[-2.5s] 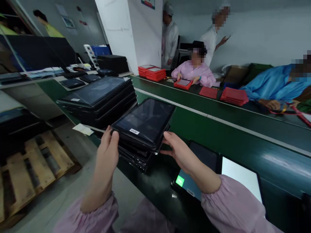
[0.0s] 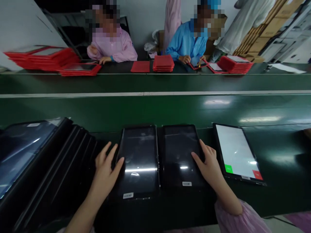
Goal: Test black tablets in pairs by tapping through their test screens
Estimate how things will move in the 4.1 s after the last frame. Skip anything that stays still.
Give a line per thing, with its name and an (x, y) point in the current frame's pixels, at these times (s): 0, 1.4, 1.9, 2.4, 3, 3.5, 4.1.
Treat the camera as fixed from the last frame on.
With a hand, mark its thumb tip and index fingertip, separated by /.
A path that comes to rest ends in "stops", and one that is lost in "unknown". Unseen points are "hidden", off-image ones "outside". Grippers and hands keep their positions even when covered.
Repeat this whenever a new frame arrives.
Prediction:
left hand: (122, 154)/(120, 144) (153, 131)/(153, 124) (107, 140)/(111, 140) (122, 147)/(119, 139) (118, 140)/(120, 135) (117, 168)/(112, 157) (120, 171)/(111, 157)
right hand: (190, 151)/(195, 139) (186, 139)/(188, 131) (190, 142)/(190, 133) (187, 141)/(187, 132) (184, 148)/(179, 149) (195, 163)/(197, 145) (189, 172)/(196, 146)

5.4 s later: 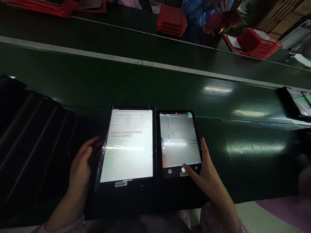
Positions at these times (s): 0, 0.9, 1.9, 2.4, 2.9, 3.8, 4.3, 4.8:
left hand: (96, 143)/(98, 138) (97, 141)/(101, 138) (98, 141)/(102, 138) (98, 142)/(102, 138) (99, 141)/(102, 138) (118, 170)/(99, 141) (112, 155)/(95, 138) unknown
right hand: (184, 160)/(202, 136) (179, 149)/(201, 130) (181, 149)/(202, 131) (184, 152)/(178, 143) (186, 152)/(180, 143) (192, 167)/(182, 163) (193, 170)/(182, 168) (190, 176)/(180, 176)

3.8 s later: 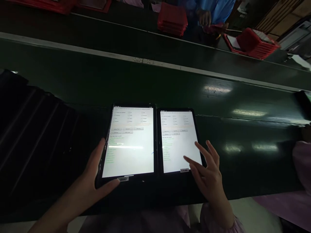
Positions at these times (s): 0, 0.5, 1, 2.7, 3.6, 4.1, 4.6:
left hand: (119, 166)/(101, 138) (114, 152)/(96, 135) unknown
right hand: (192, 163)/(182, 159) (193, 166)/(182, 164) (190, 171)/(180, 172) (187, 167)/(175, 164) (193, 135)/(185, 132) (183, 145)/(174, 144) (194, 136)/(187, 132)

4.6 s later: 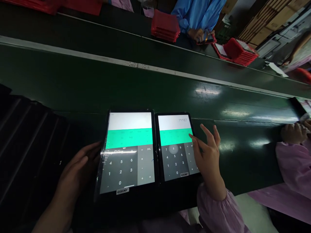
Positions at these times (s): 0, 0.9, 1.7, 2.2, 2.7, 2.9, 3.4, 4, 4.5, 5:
left hand: (96, 151)/(97, 145) (105, 127)/(108, 120) (105, 140)/(107, 120) unknown
right hand: (192, 140)/(184, 137) (149, 148)/(141, 142) (143, 142)/(136, 139) (146, 139)/(139, 134) (143, 140)/(137, 135) (162, 134)/(157, 129) (179, 133)/(173, 127) (182, 133)/(172, 130) (168, 143)/(158, 140) (187, 134)/(175, 133)

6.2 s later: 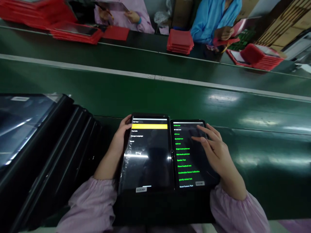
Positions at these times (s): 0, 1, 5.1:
black tablet with white label: (193, 154) (194, 154) outside
black tablet with white label: (147, 153) (146, 154) (289, 164)
left hand: (132, 121)/(132, 114) (129, 127)/(133, 114) (135, 161)/(135, 147)
right hand: (200, 137)/(189, 136) (214, 142)/(204, 142) (182, 175)/(178, 156)

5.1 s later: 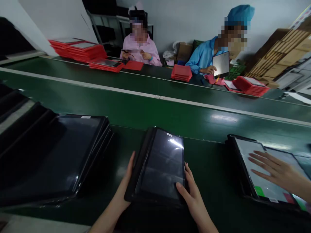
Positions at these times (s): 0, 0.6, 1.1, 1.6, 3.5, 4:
black tablet with white label: (163, 166) (167, 166) (176, 184) (205, 188) (202, 180) (201, 181)
black tablet with white label: (140, 167) (143, 156) (149, 160) (155, 170) hidden hidden
left hand: (138, 163)/(138, 153) (149, 169)/(143, 155) (151, 182)/(151, 173) (166, 158)/(167, 151) unknown
right hand: (177, 180)/(175, 165) (179, 187)/(182, 167) (202, 179)/(215, 147) (218, 170)/(221, 158) (213, 166)/(212, 155) (213, 167)/(212, 157)

